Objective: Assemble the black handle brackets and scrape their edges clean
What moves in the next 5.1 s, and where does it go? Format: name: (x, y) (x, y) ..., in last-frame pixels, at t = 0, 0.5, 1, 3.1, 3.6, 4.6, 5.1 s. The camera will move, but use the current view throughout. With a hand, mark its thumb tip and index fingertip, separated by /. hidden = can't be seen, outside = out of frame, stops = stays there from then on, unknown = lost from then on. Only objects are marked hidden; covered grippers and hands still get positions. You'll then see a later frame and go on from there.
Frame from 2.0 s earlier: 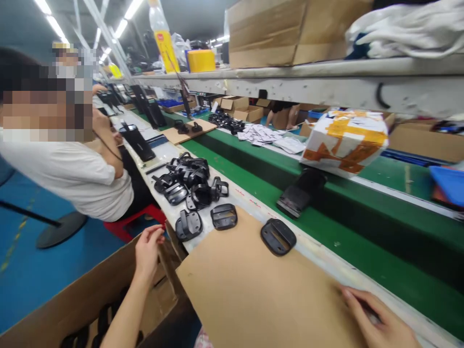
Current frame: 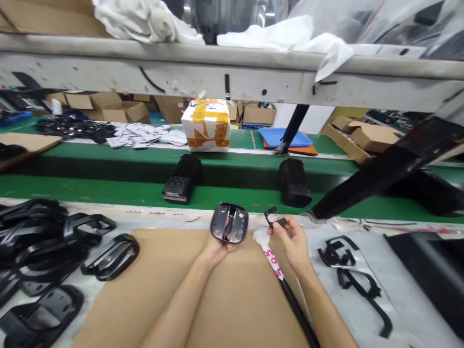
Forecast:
black handle bracket: (229, 223) (228, 227) (226, 225) (253, 256) (253, 251) (250, 243) (234, 253)
hammer with white-wrapped head: (279, 275) (279, 275) (279, 275) (279, 275) (279, 275) (279, 275) (278, 265)
thin black strip: (274, 217) (234, 213) (229, 223) hidden hidden hidden hidden
left hand: (233, 221)/(232, 229) (222, 216)/(229, 219) (223, 219)/(223, 218) (239, 225)/(239, 240) (238, 221)/(240, 236) unknown
right hand: (274, 221)/(276, 226) (242, 239)/(232, 234) (243, 239)/(232, 236) unknown

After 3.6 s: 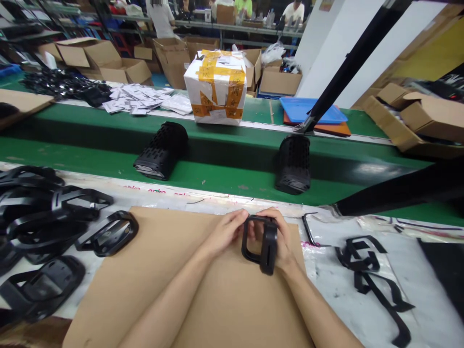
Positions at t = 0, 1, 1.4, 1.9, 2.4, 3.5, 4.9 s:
black handle bracket: (261, 244) (260, 238) (240, 241) (247, 230) (248, 230) (258, 229) (249, 242)
hammer with white-wrapped head: (318, 328) (318, 328) (291, 264) (271, 285) (261, 286) (289, 288) (311, 281)
right hand: (274, 224)/(259, 217) (273, 227)/(263, 212) (299, 286)/(299, 281) (275, 304)/(265, 289) (274, 313)/(266, 294) (289, 289)/(279, 280) (297, 282)/(287, 264)

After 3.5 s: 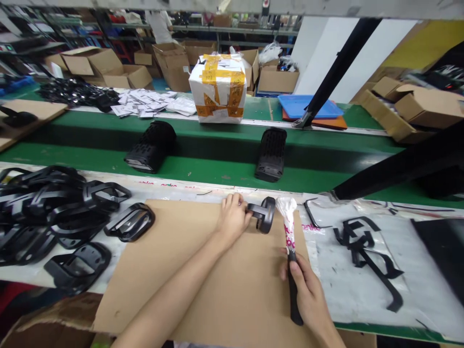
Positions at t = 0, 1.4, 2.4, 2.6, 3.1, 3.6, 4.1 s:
black handle bracket: (262, 215) (255, 224) (263, 247) (262, 255) (261, 260) (263, 249) (247, 211)
hammer with white-wrapped head: (291, 256) (306, 243) (306, 258) (304, 269) (304, 275) (301, 261) (291, 262)
left hand: (247, 210)/(246, 209) (242, 223)/(238, 235) (248, 221)/(243, 226) (254, 225)/(249, 229) (250, 227)/(248, 235) (254, 220)/(248, 226) (237, 208)/(233, 209)
right hand: (292, 261)/(283, 256) (298, 252)/(289, 241) (283, 261)/(274, 262) (280, 275)/(267, 263) (281, 280)/(266, 266) (278, 264)/(267, 251) (290, 272)/(282, 263)

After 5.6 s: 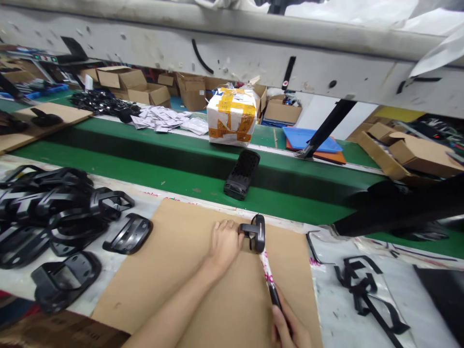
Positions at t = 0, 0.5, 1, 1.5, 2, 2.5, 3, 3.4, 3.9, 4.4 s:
black handle bracket: (254, 233) (255, 232) (256, 231) (255, 233) (257, 232) (254, 232) (235, 277) (261, 285) (263, 244) (268, 243)
hammer with white-wrapped head: hidden hidden (289, 282) (274, 282) (296, 286) (277, 285) (289, 279) (283, 243) hidden hidden
left hand: (239, 231)/(239, 232) (239, 232)/(239, 232) (241, 232)/(238, 232) (240, 231)/(238, 232) (241, 231)/(239, 232) (240, 230)/(238, 232) (247, 240)/(239, 260) (267, 249)/(258, 253) (246, 231)/(247, 241) (249, 231)/(250, 246)

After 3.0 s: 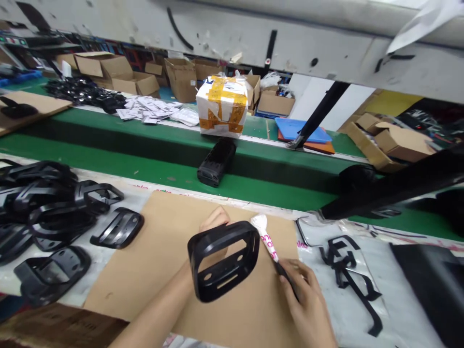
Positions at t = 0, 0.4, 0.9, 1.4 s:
black handle bracket: (223, 259) (249, 265) (253, 229) (258, 228)
hammer with white-wrapped head: (277, 261) (270, 226) hidden hidden
left hand: (235, 225)/(228, 244) (255, 232)/(246, 237) (236, 218)/(238, 228) (239, 218)/(240, 232)
right hand: (284, 277)/(280, 262) (265, 254)/(260, 226) (264, 223)/(259, 206) (263, 218)/(259, 208)

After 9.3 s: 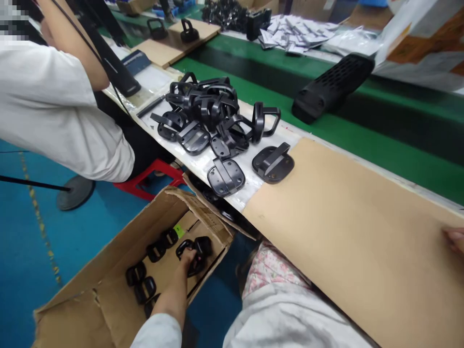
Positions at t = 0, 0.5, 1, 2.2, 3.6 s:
bunch of black handle brackets: hidden hidden (291, 242) (355, 218) (339, 202)

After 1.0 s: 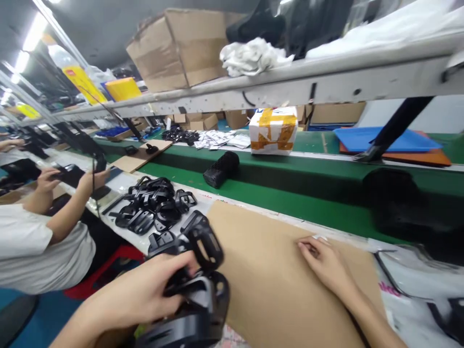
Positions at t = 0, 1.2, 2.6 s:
bunch of black handle brackets: (192, 285) (246, 250) (234, 241)
left hand: (174, 300)/(186, 278) (236, 253)/(245, 250) (203, 238)/(205, 237)

